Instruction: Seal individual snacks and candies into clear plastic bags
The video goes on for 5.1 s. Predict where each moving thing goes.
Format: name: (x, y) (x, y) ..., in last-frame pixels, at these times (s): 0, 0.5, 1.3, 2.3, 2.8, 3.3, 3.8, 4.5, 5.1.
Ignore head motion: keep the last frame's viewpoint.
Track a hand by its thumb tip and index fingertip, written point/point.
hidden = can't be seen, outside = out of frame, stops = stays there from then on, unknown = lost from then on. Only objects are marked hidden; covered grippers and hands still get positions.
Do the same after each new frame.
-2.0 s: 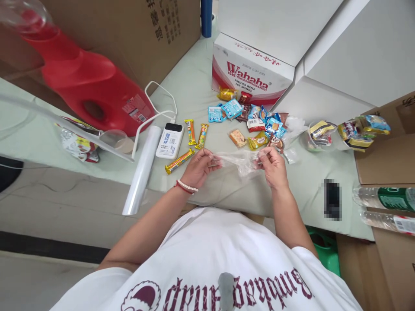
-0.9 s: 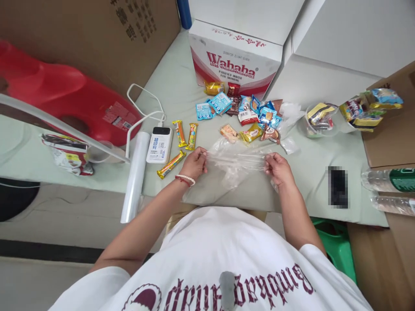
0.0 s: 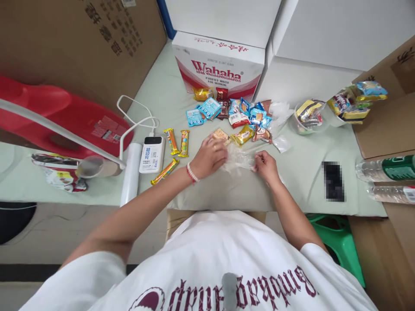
clear plastic wrap sheet: (240, 159) (233, 176) (227, 173) (226, 184) (236, 192) (236, 179) (233, 180) (234, 186) (234, 184)
yellow candy bar: (165, 171) (165, 171) (165, 171) (165, 171) (165, 171) (194, 136) (208, 153) (227, 177) (227, 178)
yellow candy bar: (172, 142) (172, 142) (172, 142) (172, 142) (172, 142) (172, 142) (177, 147) (229, 168) (227, 162)
yellow candy bar: (184, 143) (184, 143) (184, 143) (184, 143) (184, 143) (184, 143) (177, 137) (229, 172) (228, 170)
left hand: (227, 164)/(227, 165) (204, 187)/(209, 184) (221, 197)/(225, 179) (198, 182)/(196, 170) (222, 191)/(220, 176) (221, 191)/(220, 176) (220, 191)/(219, 174) (215, 187)/(210, 169) (215, 187)/(210, 169)
right hand: (254, 156)/(255, 158) (260, 151)/(262, 147) (244, 163)/(242, 148) (252, 186)/(247, 179) (193, 169)/(189, 168) (189, 142)/(195, 142) (190, 152)/(188, 136) (229, 182)/(229, 161) (230, 180)/(229, 168)

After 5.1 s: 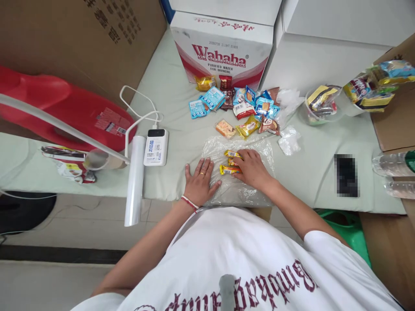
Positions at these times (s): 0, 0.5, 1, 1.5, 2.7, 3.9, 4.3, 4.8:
clear plastic wrap sheet: (239, 177) (236, 177) (232, 178) (231, 177) (231, 166) (229, 164) (231, 162) (243, 166)
yellow candy bar: (231, 171) (234, 174) (234, 173) (234, 174) (240, 176) (236, 170) (235, 167) (242, 174)
yellow candy bar: (231, 155) (229, 163) (228, 165) (228, 165) (235, 162) stops
yellow candy bar: (233, 162) (232, 169) (232, 169) (231, 169) (238, 168) (236, 166) (236, 165) (242, 167)
right hand: (235, 173)/(234, 161) (237, 177)/(229, 160) (233, 176)/(229, 155) (235, 168)/(236, 166) (266, 172)/(266, 174) (241, 176)/(229, 174) (238, 177)/(229, 176) (262, 168)/(263, 163)

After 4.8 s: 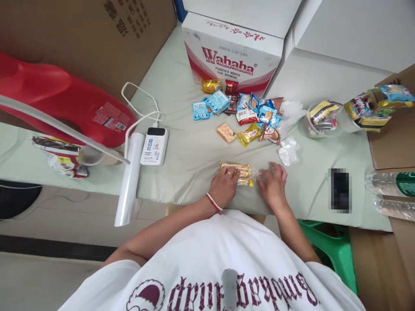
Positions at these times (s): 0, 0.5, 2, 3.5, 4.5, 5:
clear plastic wrap sheet: (243, 175) (230, 169) (331, 119) stops
yellow candy bar: (240, 181) (232, 177) (332, 125) stops
yellow candy bar: (236, 167) (227, 163) (329, 115) hidden hidden hidden
yellow candy bar: (241, 174) (231, 169) (330, 120) hidden hidden hidden
clear plastic wrap sheet: (289, 151) (289, 151) (289, 151) (243, 171) (237, 165) (223, 162)
left hand: (236, 179)/(240, 172) (228, 175)/(235, 168) (211, 177)/(208, 177) (244, 167)/(240, 170) (224, 166)/(223, 167) (199, 155)/(198, 160)
right hand: (260, 176)/(261, 171) (237, 170)/(232, 170) (348, 118)/(341, 120) (255, 171)/(247, 171) (261, 169)/(264, 164) (250, 172)/(246, 170)

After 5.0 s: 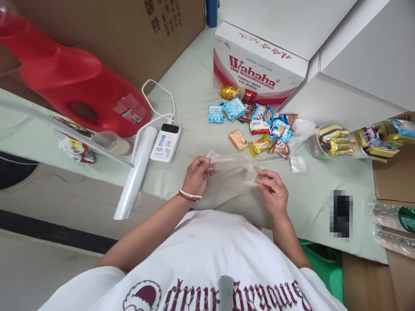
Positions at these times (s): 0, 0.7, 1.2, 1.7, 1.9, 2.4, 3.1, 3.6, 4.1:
clear plastic wrap sheet: (233, 170) (238, 181) (242, 182) (247, 179) (251, 184) (238, 181) (244, 176) (242, 177) (239, 177)
left hand: (212, 161)/(208, 164) (231, 156)/(225, 152) (238, 167)/(234, 168) (228, 175)/(237, 175) (227, 181)/(234, 184) (230, 163)/(231, 155) (247, 181)/(244, 184) (243, 190)/(238, 189) (243, 195)/(237, 195)
right hand: (258, 184)/(255, 182) (246, 178)/(243, 175) (251, 175)/(250, 175) (256, 176)/(256, 175) (259, 181)/(265, 174) (260, 175)/(258, 177) (259, 177)/(257, 181) (255, 184)/(255, 179) (252, 193)/(249, 193)

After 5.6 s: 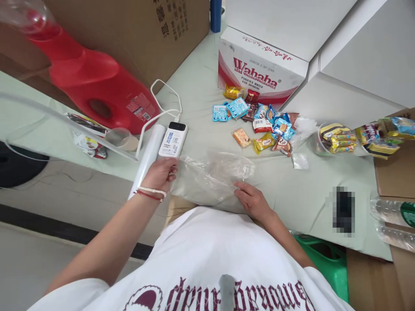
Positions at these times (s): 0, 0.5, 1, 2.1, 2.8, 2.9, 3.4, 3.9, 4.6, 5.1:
clear plastic wrap sheet: (213, 177) (229, 176) (239, 180) (240, 178) (239, 175) (239, 177) (235, 177) stops
yellow snack packet: (263, 143) (263, 143) (263, 143) (243, 185) (246, 169) (238, 172) (232, 179) (235, 183) stops
red snack packet: (252, 97) (252, 97) (252, 97) (252, 97) (252, 97) (252, 97) (252, 97) (251, 97) (237, 177) (236, 177)
left hand: (179, 159)/(174, 159) (221, 152)/(220, 152) (224, 168)/(227, 160) (226, 176)/(227, 160) (221, 172)/(222, 157) (221, 172)/(222, 157) (208, 174)/(212, 160) (203, 178)/(207, 163) (200, 203)/(214, 196) (202, 189)/(207, 190)
right hand: (239, 195)/(231, 195) (254, 200)/(246, 199) (262, 170)/(265, 163) (242, 177)/(234, 170) (246, 176)/(244, 163) (241, 179)/(238, 165) (233, 185)/(231, 170) (250, 98)/(253, 91) (242, 175)/(247, 170) (252, 204)/(248, 202)

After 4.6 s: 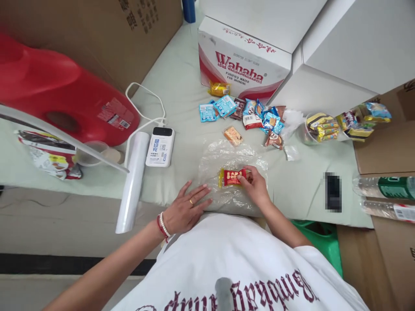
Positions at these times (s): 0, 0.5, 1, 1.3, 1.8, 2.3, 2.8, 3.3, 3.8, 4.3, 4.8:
yellow snack packet: (221, 179) (221, 179) (221, 179) (221, 179) (221, 179) (224, 176) (234, 182) (232, 182) (227, 184) (232, 183) (245, 178)
left hand: (200, 209)/(214, 200) (200, 195)/(206, 195) (212, 177)/(209, 178) (209, 170)/(207, 173) (210, 166)/(208, 170) (204, 168)/(197, 160) (228, 183)/(238, 178) (228, 182)/(235, 178) unknown
right hand: (239, 175)/(244, 168) (253, 202)/(248, 200) (250, 197)/(247, 194) (257, 178)/(255, 181) (234, 151)/(234, 138) (236, 172)/(232, 175) (237, 163)/(235, 162) (239, 165)/(233, 163) (237, 187)/(222, 184) (236, 186)/(223, 185) (238, 194)/(229, 188)

